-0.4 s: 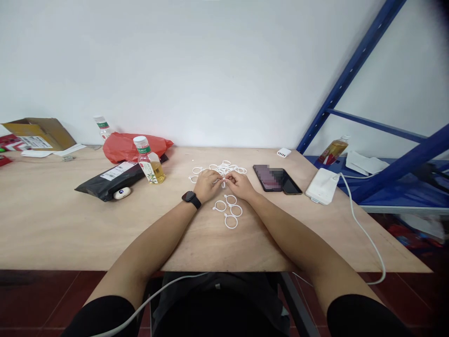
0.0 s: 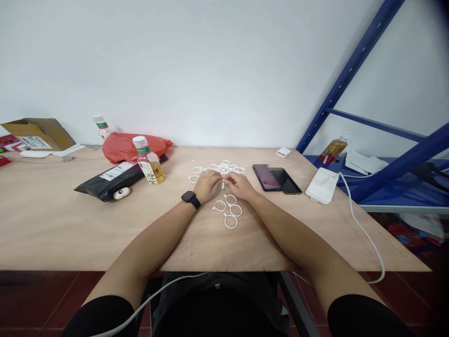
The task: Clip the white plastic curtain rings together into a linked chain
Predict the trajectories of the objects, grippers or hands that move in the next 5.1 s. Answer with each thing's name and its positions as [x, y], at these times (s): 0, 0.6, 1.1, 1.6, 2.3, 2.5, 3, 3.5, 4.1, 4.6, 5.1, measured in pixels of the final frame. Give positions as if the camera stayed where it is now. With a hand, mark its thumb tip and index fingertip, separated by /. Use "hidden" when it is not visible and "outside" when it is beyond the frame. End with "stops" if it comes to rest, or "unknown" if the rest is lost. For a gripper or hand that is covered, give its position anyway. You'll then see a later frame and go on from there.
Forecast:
white plastic curtain ring: [223, 183] [228, 177] [227, 192] stops
left hand: [222, 180]/[224, 181] [212, 178]/[212, 174] [207, 179]/[209, 174] [212, 177]/[212, 175] [215, 177]/[215, 178] [212, 174]/[212, 175] [216, 174]/[216, 170] [220, 176]/[222, 174] [222, 178]/[223, 178] [219, 175]/[221, 175] [211, 180]/[209, 178]
right hand: [225, 181]/[225, 183] [227, 177]/[223, 175] [221, 184]/[221, 188] [225, 179]/[222, 178] [226, 178]/[222, 171] [228, 177]/[225, 173] [225, 177]/[223, 173] [224, 177]/[220, 173] [225, 178]/[221, 178] [225, 178]/[220, 172] [221, 184]/[221, 186]

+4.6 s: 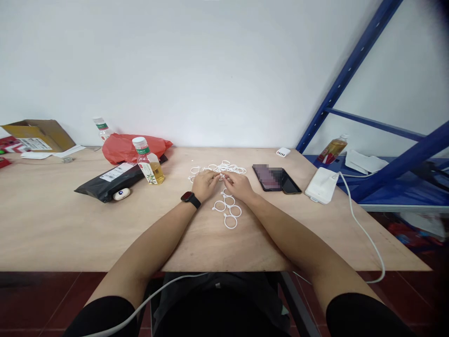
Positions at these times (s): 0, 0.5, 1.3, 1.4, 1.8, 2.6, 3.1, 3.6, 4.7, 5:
white plastic curtain ring: hidden hidden [213, 178] [217, 178] [218, 176] [221, 177] [221, 179] [222, 180] [216, 186] [217, 194]
left hand: [219, 176]/[220, 176] [211, 180]/[209, 179] [215, 174]/[216, 175] [214, 173]/[217, 172] [218, 176]/[218, 173] [222, 178]/[221, 177] [222, 179]/[220, 180] [221, 178]/[222, 178] [211, 182]/[212, 176] [207, 178]/[206, 174]
right hand: [224, 179]/[220, 173] [220, 184]/[221, 186] [220, 185]/[217, 182] [221, 180]/[219, 180] [224, 178]/[219, 177] [224, 177]/[221, 176] [224, 179]/[222, 180] [225, 179]/[219, 174] [218, 188]/[216, 190] [220, 186]/[220, 189]

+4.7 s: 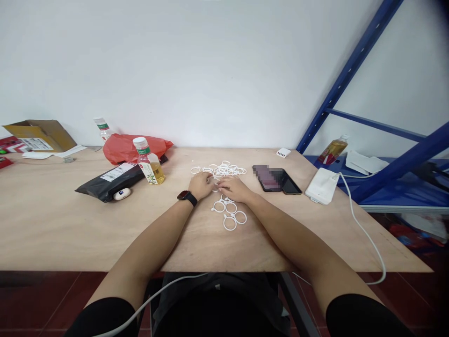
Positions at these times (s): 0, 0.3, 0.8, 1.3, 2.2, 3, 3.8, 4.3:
white plastic curtain ring: hidden hidden [212, 183] [219, 183] [224, 184] [224, 188] [221, 192] [221, 192]
left hand: [211, 182]/[213, 176] [207, 178]/[207, 174] [208, 179]/[213, 173] [218, 178]/[220, 179] [221, 181]/[223, 182] [219, 185]/[223, 185] [216, 177]/[219, 174] [221, 178]/[222, 177]
right hand: [219, 189]/[216, 191] [220, 187]/[220, 189] [222, 183]/[219, 182] [224, 179]/[219, 177] [224, 177]/[223, 179] [231, 176]/[225, 172] [224, 180]/[221, 179] [223, 178]/[220, 177]

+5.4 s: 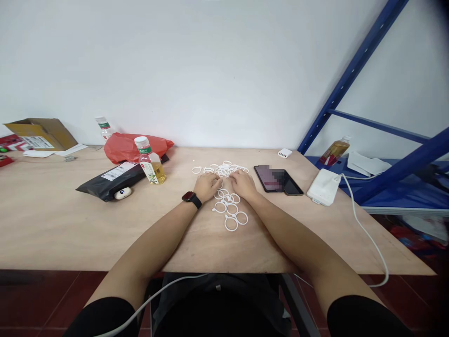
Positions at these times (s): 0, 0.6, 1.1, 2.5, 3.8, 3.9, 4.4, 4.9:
left hand: [221, 180]/[220, 182] [221, 181]/[222, 180] [222, 178]/[224, 177] [222, 178]/[224, 178] [220, 179]/[221, 171] [221, 179]/[221, 170] [222, 178]/[222, 178] [220, 177]/[221, 176]
right hand: [232, 179]/[229, 177] [230, 179]/[228, 178] [225, 178]/[223, 175] [227, 176]/[225, 174] [229, 176]/[226, 174] [226, 177]/[223, 175] stops

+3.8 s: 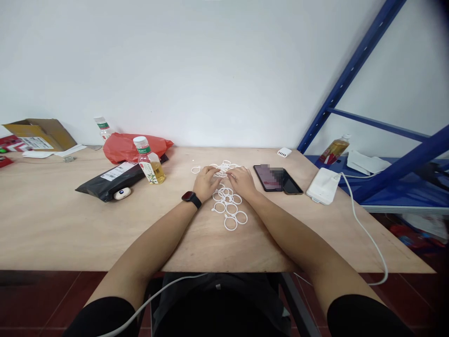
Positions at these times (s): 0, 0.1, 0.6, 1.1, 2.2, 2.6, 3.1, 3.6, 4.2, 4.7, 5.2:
white plastic curtain ring: hidden hidden hidden hidden hidden hidden hidden [233, 175] [231, 175] [222, 173] [221, 175]
left hand: [220, 178]/[220, 171] [220, 178]/[221, 169] [221, 178]/[221, 178] [219, 176]/[221, 175] [221, 178]/[221, 172] [220, 179]/[222, 177] [220, 178]/[222, 178] [221, 182]/[223, 183] [224, 184]/[225, 185] [220, 179]/[221, 171] [219, 179]/[222, 171]
right hand: [228, 175]/[225, 174] [225, 177]/[222, 174] [223, 177]/[219, 171] [224, 177]/[219, 174] [229, 174]/[227, 173] [223, 178]/[220, 175] [223, 178]/[218, 176] [239, 171]/[235, 167] [238, 175]/[236, 173] [230, 173]/[227, 171] [225, 176]/[222, 174]

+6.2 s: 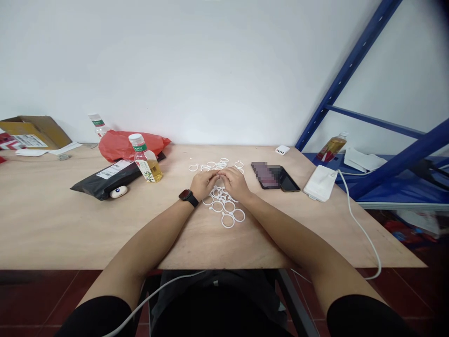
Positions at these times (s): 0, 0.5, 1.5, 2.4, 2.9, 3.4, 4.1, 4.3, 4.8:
white plastic curtain ring: hidden hidden hidden hidden hidden [234, 172] [220, 176] stops
left hand: [218, 176]/[221, 172] [217, 175]/[219, 173] [218, 176]/[219, 174] [219, 177]/[220, 177] [217, 178]/[218, 181] [222, 181]/[220, 183] [219, 177]/[221, 176] stops
right hand: [221, 175]/[215, 174] [226, 171]/[221, 168] [227, 171]/[226, 169] [222, 176]/[218, 176] [223, 175]/[218, 174] [234, 174]/[232, 173] [222, 175]/[218, 175] stops

